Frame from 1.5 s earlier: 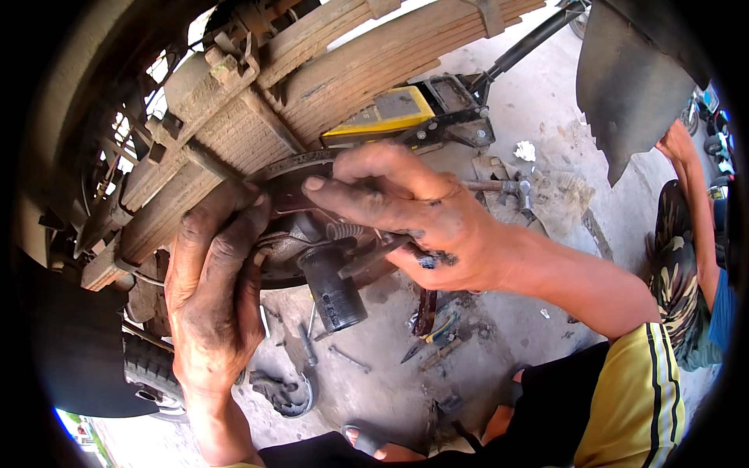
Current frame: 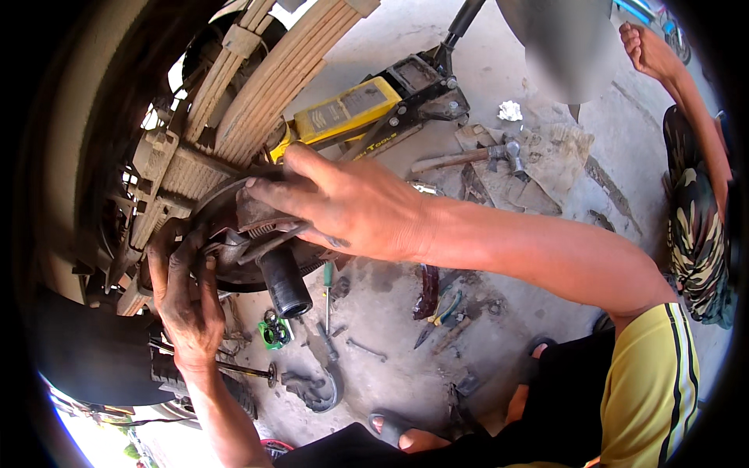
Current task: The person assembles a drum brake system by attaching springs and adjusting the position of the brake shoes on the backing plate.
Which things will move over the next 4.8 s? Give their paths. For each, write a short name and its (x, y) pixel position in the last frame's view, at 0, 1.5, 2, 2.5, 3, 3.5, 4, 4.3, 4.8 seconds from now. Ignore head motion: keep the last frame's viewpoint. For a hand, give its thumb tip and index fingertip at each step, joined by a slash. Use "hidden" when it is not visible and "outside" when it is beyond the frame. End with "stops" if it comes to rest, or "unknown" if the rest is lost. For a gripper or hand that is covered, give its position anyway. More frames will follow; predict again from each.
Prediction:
brake shoe with return spring and rod: (275, 208) (259, 200) (257, 209) (289, 196) (284, 198) (282, 194) (282, 193) (281, 205) (292, 208)
small round black wheel cylinder cap: (211, 248) (185, 248) (209, 252) (223, 249) (226, 252) (222, 251) (224, 249) (222, 249) (230, 250)
left hand: (200, 259)/(196, 230) (184, 249)/(170, 221) (214, 258)/(192, 226) (220, 254)/(201, 236) (228, 256)/(214, 256) (224, 255)/(208, 244) (244, 256)/(209, 221) (251, 260)/(209, 230) (258, 262)/(217, 225)
right hand: (308, 227)/(263, 194) (292, 233)/(287, 211) (292, 220)/(276, 193) (319, 218)/(271, 181) (282, 241)/(253, 177) (273, 239)/(253, 172) (276, 236)/(241, 176) (275, 231)/(239, 201) (277, 229)/(243, 209)

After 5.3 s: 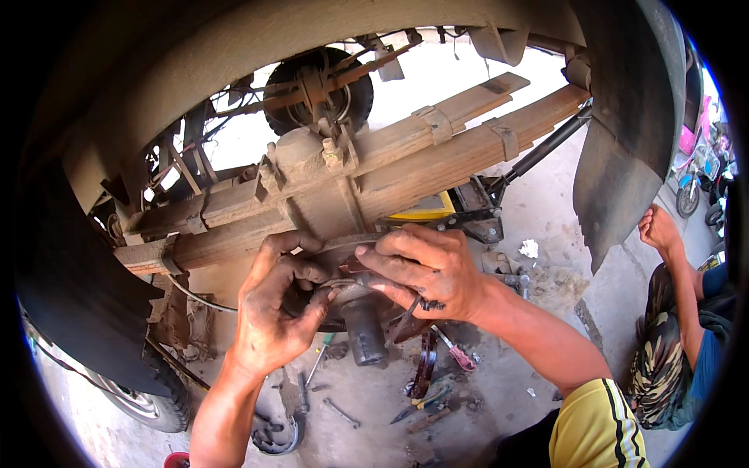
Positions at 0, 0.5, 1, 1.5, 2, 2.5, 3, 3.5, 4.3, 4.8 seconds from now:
brake shoe with return spring and rod: (396, 275) (402, 269) (399, 269) (402, 265) (399, 266) (404, 259) (406, 263) (401, 271) stops
small round black wheel cylinder cap: (321, 284) (324, 281) (325, 280) (328, 281) (278, 289) (280, 356) (302, 322) (315, 287) stops
left hand: (325, 295)/(319, 278) (325, 287)/(318, 279) (326, 285)/(319, 283) (332, 287)/(320, 282) (287, 293)/(277, 281) (288, 363)/(279, 362) (312, 329)/(299, 305) (316, 299)/(307, 274) (314, 290)/(313, 281) (315, 288)/(314, 281)
right hand: (382, 285)/(365, 256) (379, 284)/(370, 248) (378, 287)/(371, 247) (376, 280)/(377, 249) (371, 273)/(376, 247) (375, 268)/(382, 238) (373, 275)/(378, 243) (369, 280)/(368, 244) stops

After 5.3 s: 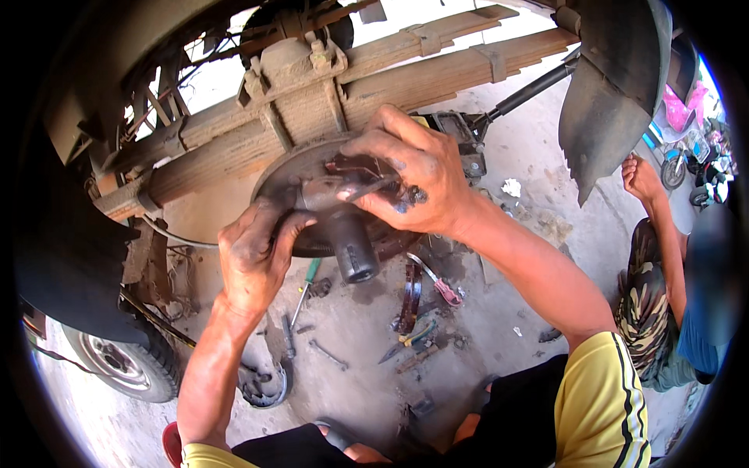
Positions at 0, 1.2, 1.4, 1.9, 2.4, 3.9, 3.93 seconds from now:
brake shoe with return spring and rod: (380, 179) (373, 178) (371, 177) (359, 173) (364, 172) (407, 174) (408, 172)
small round black wheel cylinder cap: (294, 200) (260, 200) (256, 201) (255, 205) (244, 204) (286, 202) (286, 202)
left hand: (305, 216)/(293, 197) (276, 220)/(257, 194) (273, 223)/(252, 194) (278, 229)/(244, 187) (269, 222)/(221, 175) (274, 232)/(261, 214) (276, 227)/(264, 209)
right hand: (351, 193)/(354, 150) (384, 215)/(387, 155) (381, 215)/(386, 153) (376, 207)/(379, 172) (364, 192)/(378, 168) (397, 190)/(396, 153) (397, 190)/(395, 152)

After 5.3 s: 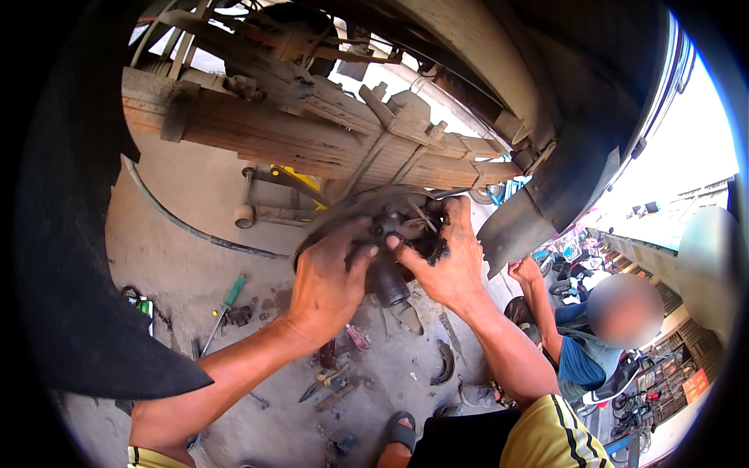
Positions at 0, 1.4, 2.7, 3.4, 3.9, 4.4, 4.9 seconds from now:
brake shoe with return spring and rod: (433, 228) (431, 230) (401, 223) (405, 224) (412, 229) (428, 231) (400, 243)
small round black wheel cylinder cap: (379, 229) (379, 231) (360, 231) (349, 224) (376, 224) (366, 229) (367, 236)
left hand: (364, 249)/(361, 226) (367, 231)/(380, 235) (345, 230)/(339, 219) (321, 234)/(316, 213) (335, 235)/(343, 219) (333, 233)/(338, 219) (350, 232)/(350, 218)
right hand: (390, 245)/(436, 208) (391, 247)/(445, 198) (381, 233)/(409, 192) (390, 235)/(408, 194) (399, 236)/(415, 197) (412, 241)/(431, 207) (383, 248)/(374, 216)

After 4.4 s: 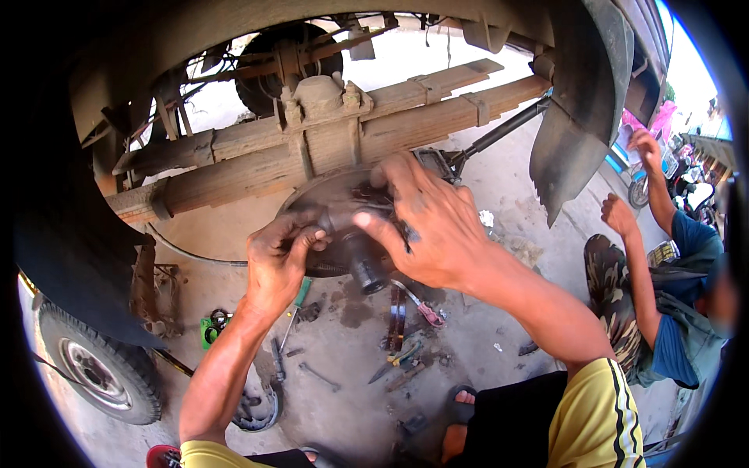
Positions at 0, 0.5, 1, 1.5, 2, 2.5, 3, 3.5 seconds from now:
brake shoe with return spring and rod: (389, 205) (368, 225) (378, 220) (381, 219) (376, 226) (377, 228) (375, 223) (368, 229)
small round black wheel cylinder cap: (321, 225) (319, 232) (328, 227) (328, 232) (329, 232) (329, 235) (339, 234) (339, 234)
left hand: (315, 231)/(318, 217) (330, 226)/(331, 212) (344, 225)/(348, 220) (351, 241)/(352, 226) (347, 261)/(346, 230) (348, 268)/(343, 232) (314, 316)/(330, 314) (251, 356)/(247, 354)
right hand: (368, 222)/(386, 177) (358, 234)/(325, 209) (359, 235)/(335, 205) (369, 241)/(335, 208) (360, 240)/(337, 208) (349, 241)/(334, 212) (357, 230)/(340, 205) (361, 226)/(330, 200)

